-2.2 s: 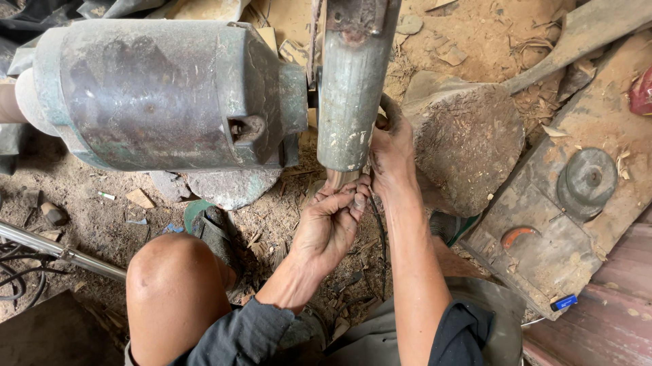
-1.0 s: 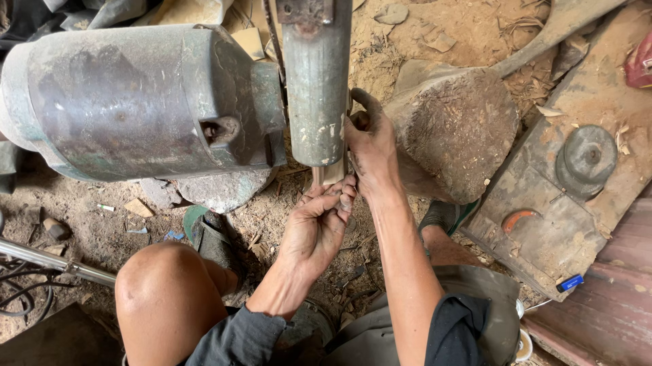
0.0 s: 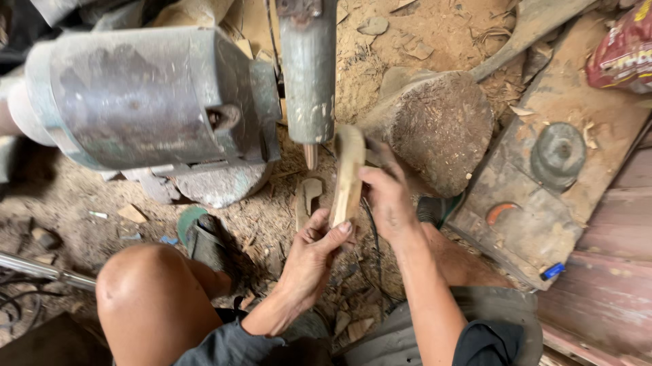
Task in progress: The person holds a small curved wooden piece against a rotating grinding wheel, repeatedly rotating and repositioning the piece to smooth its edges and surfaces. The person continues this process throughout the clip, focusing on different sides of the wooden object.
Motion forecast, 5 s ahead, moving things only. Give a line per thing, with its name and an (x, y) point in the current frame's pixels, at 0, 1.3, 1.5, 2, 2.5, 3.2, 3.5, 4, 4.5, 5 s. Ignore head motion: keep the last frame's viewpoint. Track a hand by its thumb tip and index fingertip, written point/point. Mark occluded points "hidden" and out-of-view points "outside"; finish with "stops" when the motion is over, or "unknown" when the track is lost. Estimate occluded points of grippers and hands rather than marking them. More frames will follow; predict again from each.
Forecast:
curved pale wooden handle piece: (348, 178) (319, 242) (325, 239) (330, 233) (331, 234) (340, 188) (334, 178) (338, 180) (333, 172) (333, 167)
left hand: (347, 227)/(347, 213) (307, 239)/(315, 217) (315, 239)/(314, 223) (327, 248)/(318, 231) (323, 241)/(322, 229) (326, 224)/(324, 209) (297, 205)/(311, 191) (313, 209)/(330, 206) (315, 204)/(313, 181) (315, 188)/(319, 175)
right hand: (359, 169)/(361, 135) (343, 229)/(330, 223) (346, 230)/(332, 217) (350, 227)/(336, 218) (348, 226)/(336, 213) (355, 183)/(357, 151) (350, 163)/(352, 133) (356, 156)/(351, 139) (349, 158)/(344, 134) (346, 147)/(339, 126)

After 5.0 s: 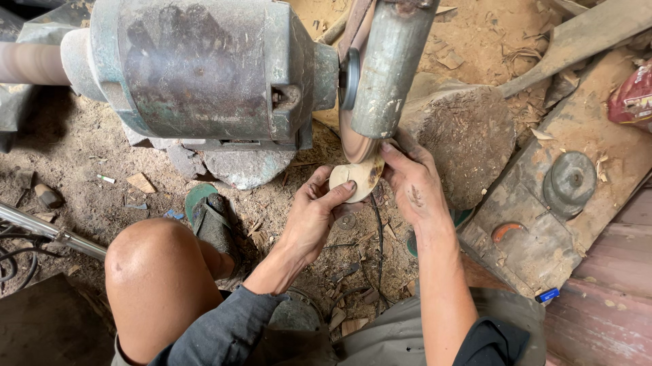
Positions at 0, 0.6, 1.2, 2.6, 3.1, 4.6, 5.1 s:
curved pale wooden handle piece: (369, 165) (369, 163) (370, 163) (358, 181) (360, 169) hidden (411, 181)
left hand: (349, 184)/(351, 171) (352, 174)/(357, 165) (351, 173)/(356, 164) (338, 209)/(343, 195) (341, 186)/(346, 176) unknown
right hand: (387, 146)/(378, 124) (392, 133)/(380, 116) (389, 131)/(382, 112) (375, 172)/(369, 151) (375, 132)/(358, 123) (429, 225)/(417, 204) (411, 186)/(412, 163)

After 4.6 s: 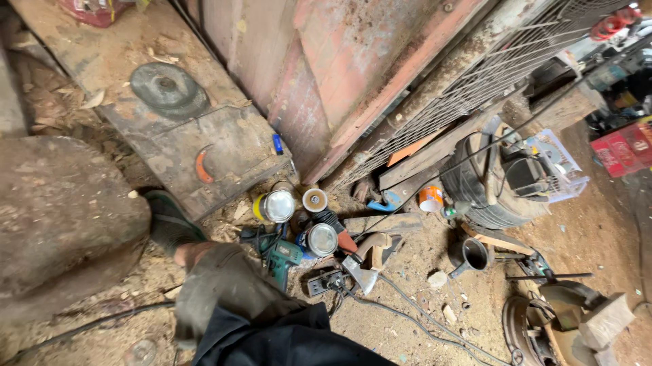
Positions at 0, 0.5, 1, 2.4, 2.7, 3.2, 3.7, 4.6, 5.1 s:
right hand: (92, 352)/(85, 335) outside outside outside outside outside outside outside outside

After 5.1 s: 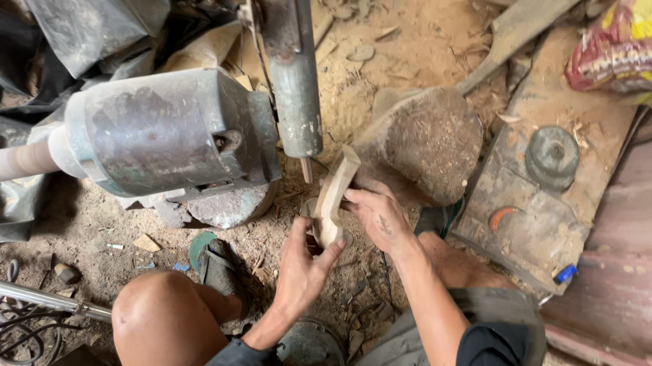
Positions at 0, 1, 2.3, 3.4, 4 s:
curved pale wooden handle piece: (332, 195) (327, 195) (329, 186) (323, 185) (323, 188)
left hand: (338, 242)/(323, 230) (325, 229)/(334, 225) (326, 224)/(317, 208) (314, 198)/(320, 197) (314, 205)/(320, 202)
right hand: (349, 192)/(333, 179) (331, 177)/(320, 164) (339, 181)/(334, 159) (332, 164)/(330, 144) (329, 171)/(325, 151)

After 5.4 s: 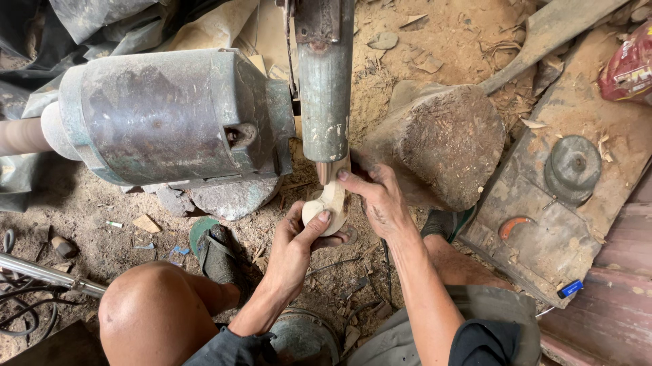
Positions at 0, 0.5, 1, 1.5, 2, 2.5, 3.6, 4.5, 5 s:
curved pale wooden handle piece: (334, 191) (349, 208) (342, 179) (341, 175) (337, 182) (338, 187) (293, 250) (338, 213) (340, 203)
left hand: (325, 212)/(331, 209) (339, 256)/(331, 249) (335, 218)/(326, 207) (335, 201)/(327, 191) (329, 199)/(331, 199) (329, 219)/(332, 216) (249, 243)/(252, 217) (356, 231)/(344, 204) (354, 211)/(347, 193)
right hand: (342, 178)/(336, 154) (365, 217)/(352, 197) (359, 183)/(351, 154) (351, 162)/(348, 132) (344, 164)/(341, 137) (344, 185)/(337, 165) (319, 293)/(324, 267) (344, 192)/(339, 162) (346, 174)/(343, 150)

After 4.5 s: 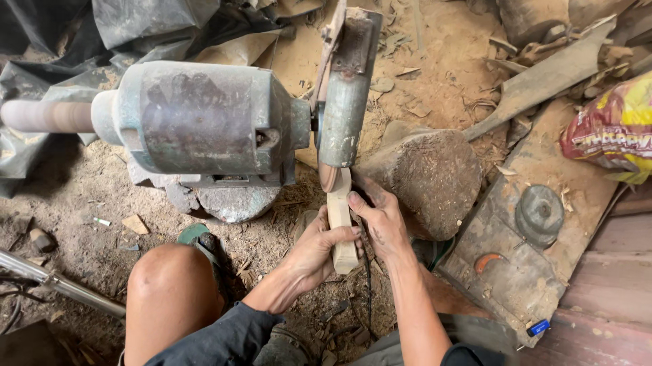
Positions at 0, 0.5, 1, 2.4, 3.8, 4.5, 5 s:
curved pale wooden handle piece: (340, 216) (342, 207) (344, 219) (347, 233) (347, 180) (340, 187) (338, 197)
left hand: (356, 231)/(345, 209) (355, 215)/(348, 201) (364, 247)/(332, 210) (326, 222)/(346, 222) (344, 208)/(338, 200) (335, 219)/(332, 214) (331, 233)/(330, 228)
right hand: (349, 195)/(346, 172) (351, 182)/(348, 163) (366, 211)/(360, 186) (363, 223)/(361, 192) (354, 181)/(368, 149) (344, 191)/(356, 162) (342, 205)/(357, 179)

